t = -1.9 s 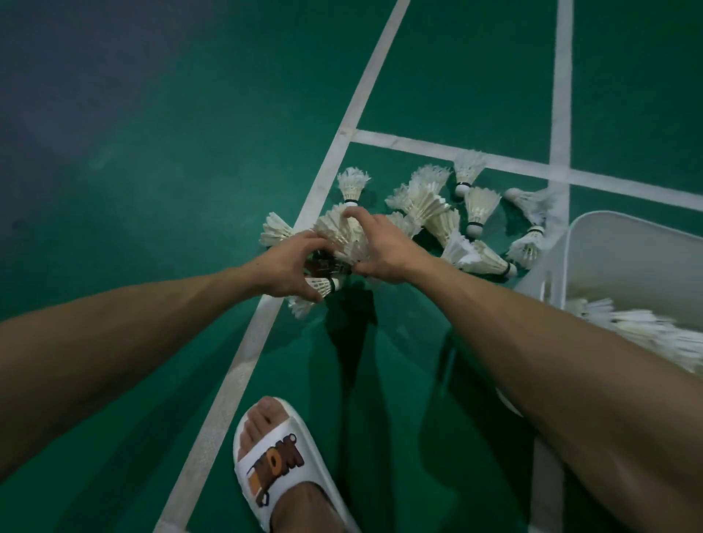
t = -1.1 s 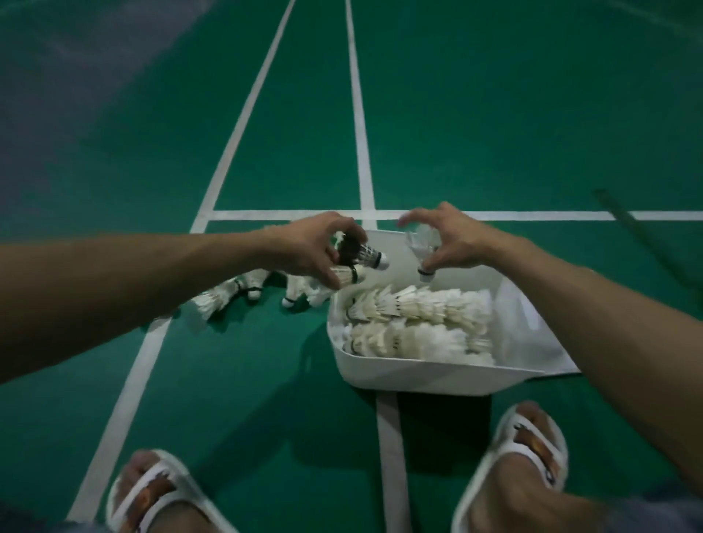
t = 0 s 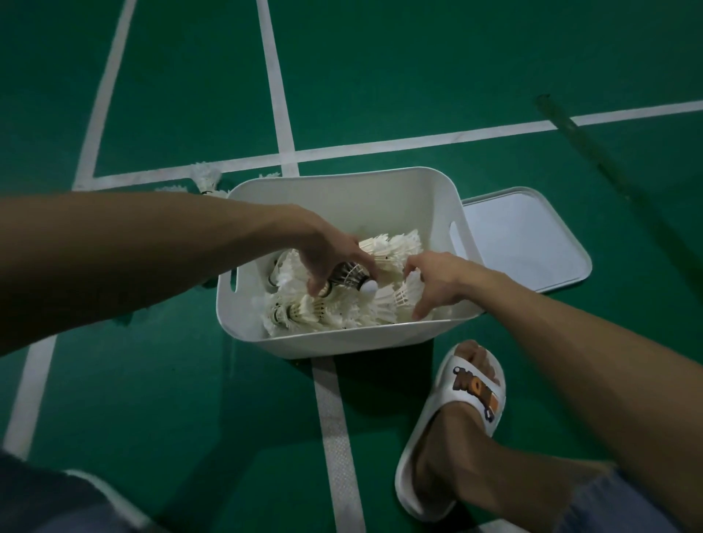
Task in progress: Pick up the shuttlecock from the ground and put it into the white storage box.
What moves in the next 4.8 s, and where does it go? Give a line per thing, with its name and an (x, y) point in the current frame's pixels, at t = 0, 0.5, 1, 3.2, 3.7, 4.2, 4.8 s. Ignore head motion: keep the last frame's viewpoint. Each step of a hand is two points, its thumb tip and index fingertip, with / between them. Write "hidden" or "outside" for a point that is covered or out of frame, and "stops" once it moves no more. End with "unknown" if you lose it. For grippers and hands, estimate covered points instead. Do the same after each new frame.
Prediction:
black feather shuttlecock: (351, 277) (345, 272) (381, 240) (419, 296) (414, 290) (417, 286) (406, 281)
white shuttlecock: (409, 291) (392, 298) (385, 299) (385, 299) (385, 299) (385, 299) hidden
white shuttlecock: (312, 286) (306, 285) (355, 271) hidden (313, 274) (292, 268) (305, 254)
left hand: (313, 297)/(376, 274) (312, 297)/(366, 269) (358, 280)/(399, 229) unknown
right hand: (411, 317)/(402, 274) (400, 320)/(388, 268) (391, 251)/(399, 237) (433, 314)/(418, 283) (415, 312)/(411, 280) (412, 293)/(413, 262) (299, 263)/(313, 232)

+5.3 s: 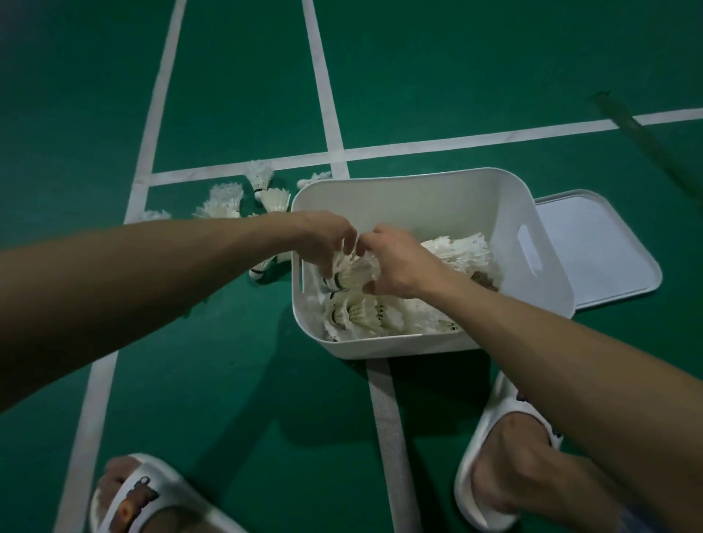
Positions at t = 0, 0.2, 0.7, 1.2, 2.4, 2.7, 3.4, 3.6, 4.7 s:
left hand: (334, 275)/(353, 247) (331, 282)/(344, 258) (320, 271)/(329, 233) (306, 280)/(309, 214) (309, 280)/(312, 216) (310, 280)/(313, 217) (262, 278)/(255, 223) (199, 285)/(195, 239) (183, 287)/(178, 242)
right hand: (360, 287)/(355, 250) (351, 294)/(351, 246) (355, 294)/(345, 248) (355, 285)/(348, 261) (334, 297)/(337, 254) (332, 297)/(335, 247) (282, 221)/(297, 191) (191, 233)/(200, 201) (219, 259)/(191, 226)

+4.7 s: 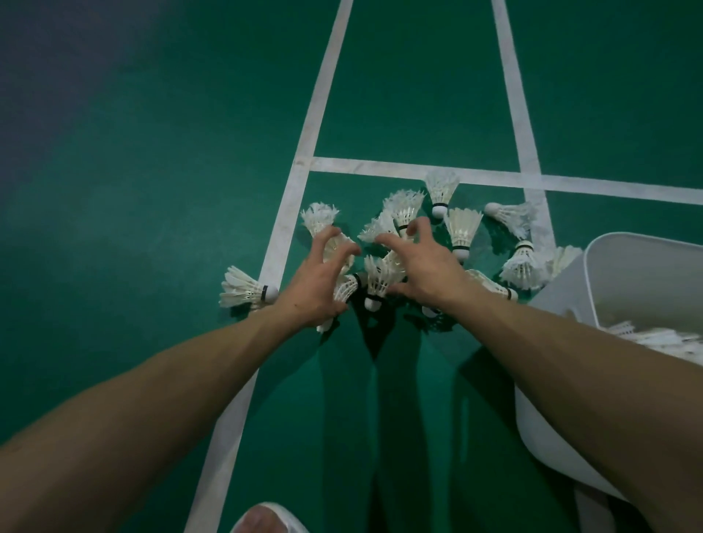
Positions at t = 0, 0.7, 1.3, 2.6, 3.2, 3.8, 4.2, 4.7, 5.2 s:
white shuttlecock: (378, 281) (382, 308) (391, 267) outside (652, 374) (634, 370) (663, 385) (695, 393) (695, 393)
white shuttlecock: (344, 288) (334, 307) (331, 300) (702, 348) (629, 327) (622, 338) (629, 345) (650, 347) (702, 338)
white shuttlecock: (325, 321) (325, 321) (319, 356) hidden hidden outside hidden outside outside
white shuttlecock: (339, 251) (339, 251) (322, 282) hidden hidden hidden hidden hidden (635, 289)
left hand: (349, 306)/(360, 254) (332, 322)/(331, 259) (336, 319)/(330, 272) outside (687, 311)/(671, 261) (681, 320)/(673, 266) (691, 326)/(691, 278) outside outside
right hand: (396, 282)/(376, 237) (392, 306)/(376, 289) (393, 284)/(393, 247) outside (650, 403)/(651, 335) (631, 397)/(617, 323) (664, 418)/(646, 320) outside outside

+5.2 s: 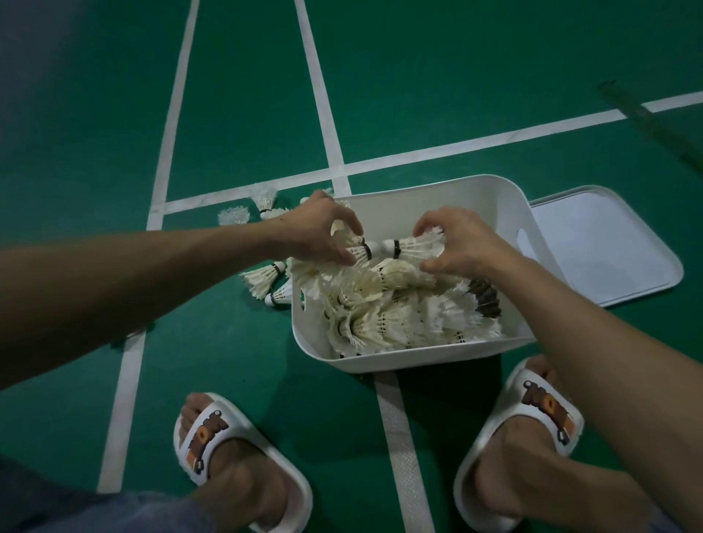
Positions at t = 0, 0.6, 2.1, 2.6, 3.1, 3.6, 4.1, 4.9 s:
white shuttlecock: (415, 247) (386, 280) (407, 273) hidden hidden hidden hidden hidden
white shuttlecock: (354, 252) (356, 239) (448, 236) (403, 275) (400, 271) (383, 270) (374, 281) (370, 280)
white shuttlecock: (314, 271) (312, 266) (362, 258) (343, 252) (342, 262) (327, 248) (321, 251) (321, 251)
white shuttlecock: (342, 233) (336, 224) (377, 232) (364, 225) (363, 237) (345, 223) stops
left hand: (359, 260)/(365, 231) (355, 247)/(358, 216) (389, 264)/(393, 222) (373, 250)/(374, 215) (372, 261)/(374, 226) (355, 244)/(356, 210) stops
right hand: (420, 265)/(412, 236) (384, 308)/(378, 255) (443, 216)/(442, 206) (380, 289)/(388, 270) (400, 295)/(394, 245) (376, 299)/(369, 240) (375, 305)/(367, 267) (372, 308)/(366, 255)

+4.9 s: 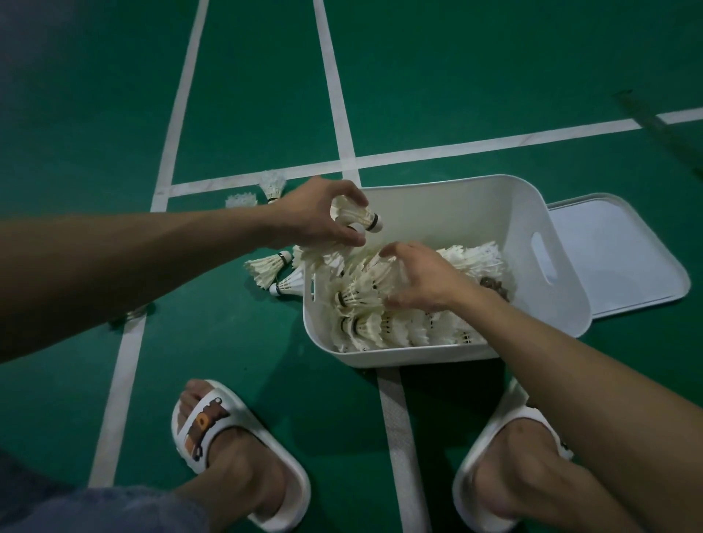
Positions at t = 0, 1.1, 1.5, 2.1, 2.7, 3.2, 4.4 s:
white shuttlecock: (381, 275) (414, 275) hidden hidden hidden hidden hidden
white shuttlecock: (335, 242) (425, 235) (454, 263) (439, 274) (433, 272) hidden hidden
white shuttlecock: (357, 215) (421, 192) (399, 213) (394, 222) (430, 206) (446, 223) (450, 272)
left hand: (367, 237)/(369, 201) (439, 200)/(427, 182) (396, 217)/(404, 203) (391, 232)/(403, 212) (426, 226)/(407, 189) (459, 254)/(433, 222) (356, 308)/(420, 254)
right hand: (381, 303)/(378, 250) (415, 240)/(433, 219) (462, 283)/(455, 246) (444, 296)/(435, 250) (455, 240)/(463, 223) (452, 225)/(447, 219) (456, 299)/(448, 250)

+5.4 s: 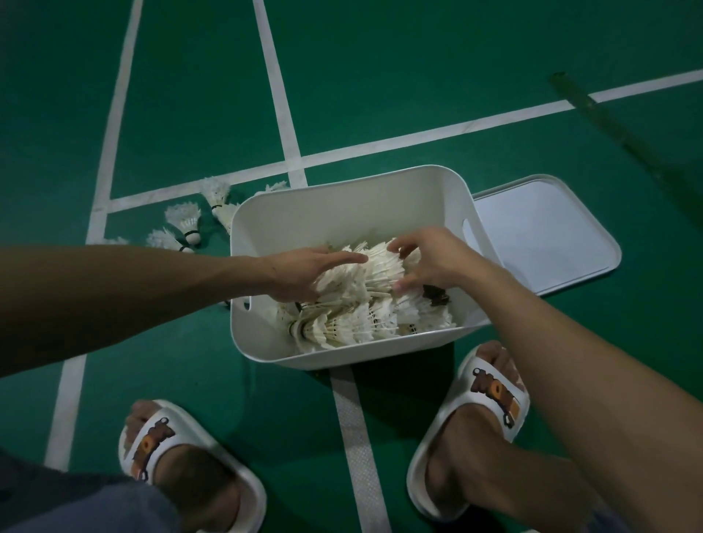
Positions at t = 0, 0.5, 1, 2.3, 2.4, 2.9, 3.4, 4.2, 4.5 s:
white shuttlecock: hidden hidden (162, 292) (169, 259) (172, 262) (126, 233) (256, 230) (350, 293) (344, 291)
bright white shuttlecock: (226, 296) (226, 296) (226, 296) (228, 296) (227, 296) (170, 249) (365, 187) (418, 260) (420, 258)
left hand: (330, 295)/(369, 252) (302, 261)/(309, 231) (128, 324)/(129, 287) (177, 276)/(174, 249) (181, 278)/(177, 251) (145, 250)/(133, 223) (252, 236)/(272, 150) (358, 282)/(402, 259) (345, 279)/(390, 256)
right hand: (389, 291)/(389, 247) (363, 265)/(369, 228) (159, 279)/(169, 250) (219, 294)/(222, 274) (218, 291)/(221, 277) (177, 267)/(162, 243) (372, 209)/(363, 181) (408, 287)/(407, 241) (426, 282)/(418, 240)

